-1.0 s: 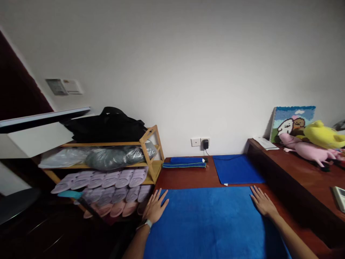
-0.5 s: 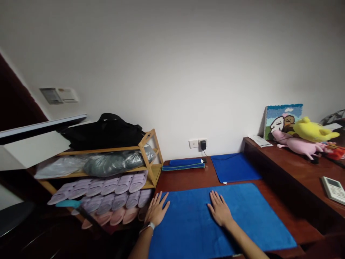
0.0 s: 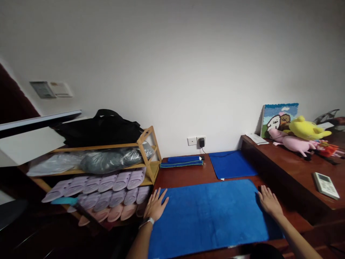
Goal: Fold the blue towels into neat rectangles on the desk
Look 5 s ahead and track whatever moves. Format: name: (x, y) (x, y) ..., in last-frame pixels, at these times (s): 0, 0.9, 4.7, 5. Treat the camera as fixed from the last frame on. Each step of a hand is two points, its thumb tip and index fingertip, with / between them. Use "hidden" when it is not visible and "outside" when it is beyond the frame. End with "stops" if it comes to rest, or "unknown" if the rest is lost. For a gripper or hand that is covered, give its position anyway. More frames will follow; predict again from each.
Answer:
light blue towel: (208, 216) (208, 216) (168, 226) (170, 234)
right hand: (258, 193)/(261, 187) (265, 210)/(264, 200) (153, 194)/(152, 195) (168, 188)/(168, 187)

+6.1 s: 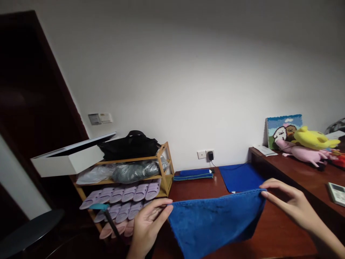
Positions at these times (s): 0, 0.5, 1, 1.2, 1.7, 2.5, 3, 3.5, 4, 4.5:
light blue towel: (217, 222) (210, 213) (210, 217) (205, 217) (210, 230) (209, 224) stops
left hand: (171, 206)/(170, 202) (180, 183)/(179, 184) (200, 218)/(200, 207) (198, 228)/(195, 216) (200, 226)/(198, 213) (223, 207)/(220, 200) (195, 208)/(191, 200) (197, 204)/(195, 196) (205, 208)/(201, 200) (193, 206)/(189, 198)
right hand: (262, 194)/(261, 191) (219, 169)/(219, 168) (222, 236)/(225, 223) (224, 224)/(222, 212) (225, 215)/(226, 205) (225, 206)/(226, 197) (225, 206)/(226, 197) (224, 204)/(225, 196) stops

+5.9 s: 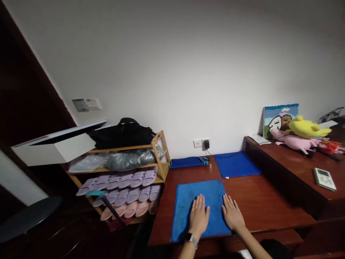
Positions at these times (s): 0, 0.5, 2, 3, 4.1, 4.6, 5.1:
left hand: (207, 206)/(204, 196) (187, 210)/(181, 201) (185, 219)/(180, 208) (205, 203)/(201, 194) (185, 203)/(179, 196) (208, 191)/(207, 184) (186, 190)/(181, 184)
right hand: (222, 206)/(223, 196) (222, 208)/(224, 197) (223, 209)/(224, 199) (220, 199)/(221, 190) (216, 187)/(218, 180) stops

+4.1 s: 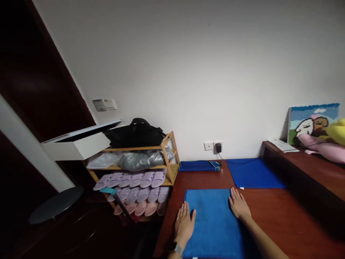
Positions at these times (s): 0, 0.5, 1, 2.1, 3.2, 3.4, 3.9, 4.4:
left hand: (194, 210)/(188, 201) (220, 201)/(219, 191) (195, 195)/(190, 188) (213, 200)/(209, 190) (222, 201)/(220, 192) (204, 198)/(199, 190) (195, 196)/(189, 189) (226, 199)/(224, 190)

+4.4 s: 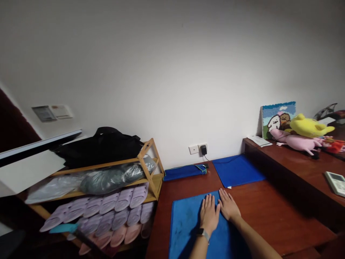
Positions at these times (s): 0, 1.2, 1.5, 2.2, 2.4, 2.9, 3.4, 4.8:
left hand: (217, 205)/(214, 196) (219, 213)/(215, 200) (190, 217)/(185, 207) (183, 218)/(177, 209) (199, 216)/(195, 205) (192, 231)/(185, 219) (188, 234)/(179, 222) (187, 243)/(181, 227)
right hand: (219, 201)/(219, 191) (220, 202)/(220, 192) (219, 202)/(220, 192) (223, 217)/(224, 204) (223, 215)/(224, 203) (224, 216)/(224, 203) (230, 232)/(229, 216) (228, 240)/(228, 223)

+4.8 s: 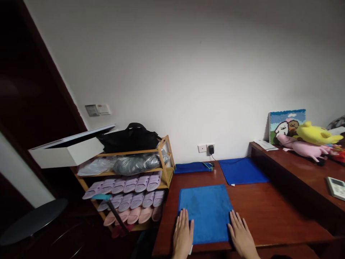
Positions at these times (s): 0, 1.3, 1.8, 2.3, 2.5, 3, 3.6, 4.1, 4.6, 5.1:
light blue towel: (205, 212) (205, 212) (205, 212) (205, 212) (205, 212) (205, 212) (205, 212) (190, 220) (224, 246) (252, 184)
dark blue square towel: (243, 171) (243, 171) (240, 168) (243, 176) (246, 186) (251, 202) stops
left hand: (192, 219)/(188, 208) (175, 224)/(176, 212) unknown
right hand: (228, 223)/(228, 211) (213, 219)/(214, 208) (231, 189)/(230, 181) (232, 201)/(232, 192) (232, 218)/(231, 206) (232, 239)/(230, 224) (218, 249)/(211, 235) (224, 240)/(218, 232) (270, 217)/(256, 208) (276, 157)/(269, 157)

